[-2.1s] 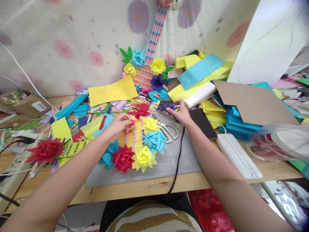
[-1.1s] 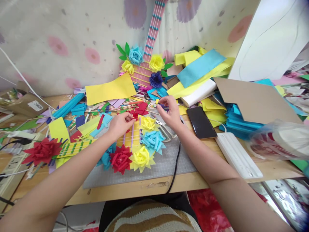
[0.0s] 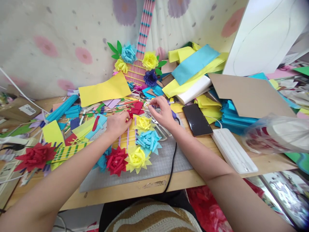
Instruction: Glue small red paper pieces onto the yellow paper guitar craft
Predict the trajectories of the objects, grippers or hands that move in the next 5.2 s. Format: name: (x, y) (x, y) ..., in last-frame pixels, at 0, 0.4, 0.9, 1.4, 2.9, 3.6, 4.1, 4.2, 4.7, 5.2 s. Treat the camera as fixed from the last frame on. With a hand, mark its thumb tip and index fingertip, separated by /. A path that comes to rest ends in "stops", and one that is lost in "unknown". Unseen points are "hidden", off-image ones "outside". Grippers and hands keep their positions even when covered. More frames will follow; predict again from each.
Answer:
small red paper piece: (131, 116) (131, 116) (131, 116) (131, 116) (130, 116) (130, 115) (131, 115) (131, 115) (131, 115) (125, 119)
left hand: (129, 119)/(128, 120) (130, 119)/(128, 119) (132, 117)/(130, 110) (132, 118)/(130, 108) (126, 122)/(125, 112) (127, 121)/(128, 110) (125, 121)/(124, 109) (125, 121)/(124, 110) (125, 122)/(125, 110) (126, 122)/(126, 109)
right hand: (148, 106)/(151, 107) (147, 108)/(150, 108) (148, 107)/(150, 109) (148, 107)/(150, 108) (138, 109)/(135, 109) (140, 108)/(135, 107) (134, 121)/(132, 109) stops

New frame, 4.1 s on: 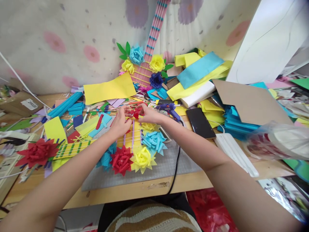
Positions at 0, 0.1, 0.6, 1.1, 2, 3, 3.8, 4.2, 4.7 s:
small red paper piece: (136, 115) (136, 115) (136, 115) (130, 119) stops
left hand: (130, 121)/(129, 109) (130, 121)/(129, 110) (130, 122)/(130, 110) (131, 121)/(132, 109) (124, 119)/(123, 107) (119, 119)/(119, 117) (127, 120)/(124, 124) (131, 121)/(126, 125) (123, 118)/(121, 120)

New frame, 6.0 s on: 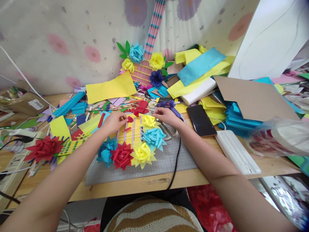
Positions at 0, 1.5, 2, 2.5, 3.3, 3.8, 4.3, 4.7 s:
left hand: (127, 120)/(126, 121) (127, 120)/(127, 118) (122, 115)/(124, 115) (122, 118)/(123, 119) (121, 109)/(121, 112) (121, 112)/(120, 114) (123, 117)/(124, 116) (123, 122)/(125, 119)
right hand: (153, 115)/(155, 117) (206, 124)/(200, 120) (210, 124)/(201, 120) (210, 125)/(199, 120) (210, 125)/(200, 122) (217, 124)/(208, 121) (195, 123)/(194, 123) (171, 122)/(172, 125)

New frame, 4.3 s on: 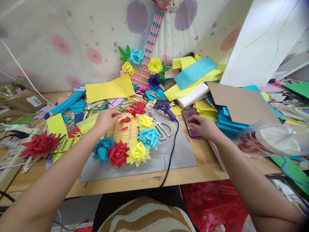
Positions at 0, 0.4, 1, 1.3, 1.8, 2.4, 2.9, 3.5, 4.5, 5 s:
small red paper piece: (123, 121) (122, 120) (121, 118) (118, 115) (118, 116) (119, 116) (119, 113) (123, 115) (129, 117) (131, 115)
left hand: (121, 116)/(122, 116) (120, 121)/(122, 119) (115, 117)/(116, 110) (115, 116)/(115, 109) (116, 116)/(119, 117) (116, 117)/(120, 117) (119, 115)/(117, 111) (126, 119)/(120, 113) (130, 120)/(124, 113) (132, 118)/(127, 111)
right hand: (189, 124)/(188, 125) (167, 123)/(167, 126) (195, 130)/(196, 121) (196, 129)/(195, 120) (203, 126)/(196, 119) (203, 125)/(194, 119) (196, 122)/(188, 121) (162, 113)/(168, 111) (164, 112)/(165, 111) (164, 110)/(167, 110)

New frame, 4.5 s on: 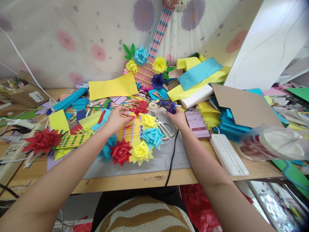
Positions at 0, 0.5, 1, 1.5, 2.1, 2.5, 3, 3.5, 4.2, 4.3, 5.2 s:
blue hot glue gun: (168, 106) (170, 105) (166, 109) (160, 115) (160, 116) (160, 116) (160, 117) (160, 117) (160, 116) (163, 113) (170, 108)
small red paper piece: (132, 115) (134, 114) (142, 116) (140, 119) (140, 118) (140, 119) (140, 119) (140, 119) (141, 120) (139, 119) (138, 109)
left hand: (133, 119)/(128, 111) (135, 116)/(130, 109) (142, 117)/(137, 107) (139, 120)/(136, 110) (139, 121)/(135, 111) (139, 121)/(135, 111) (139, 122)/(135, 112) (139, 121)/(135, 111) (140, 122)/(136, 113) (139, 122)/(134, 114) (140, 109)/(138, 100)
right hand: (166, 112)/(168, 111) (167, 110)/(169, 110) (162, 114)/(164, 116) (158, 121)/(158, 117) (157, 122)/(158, 119) (157, 122)/(156, 118) (158, 123)/(157, 119) (157, 124)/(159, 122) (157, 122)/(158, 120) (159, 119)/(159, 116) (167, 111)/(171, 113)

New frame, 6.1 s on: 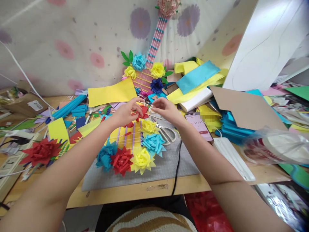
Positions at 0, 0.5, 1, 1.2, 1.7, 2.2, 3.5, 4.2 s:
small red paper piece: (137, 117) (136, 116) (125, 124) stops
left hand: (138, 116)/(145, 103) (133, 118)/(134, 105) (133, 124)/(127, 114) (133, 123)/(127, 112) (136, 122)/(129, 114) (138, 119)/(135, 115) (137, 122)/(132, 110) (137, 122)/(136, 111)
right hand: (151, 109)/(153, 105) (144, 115)/(143, 106) (154, 118)/(151, 113) stops

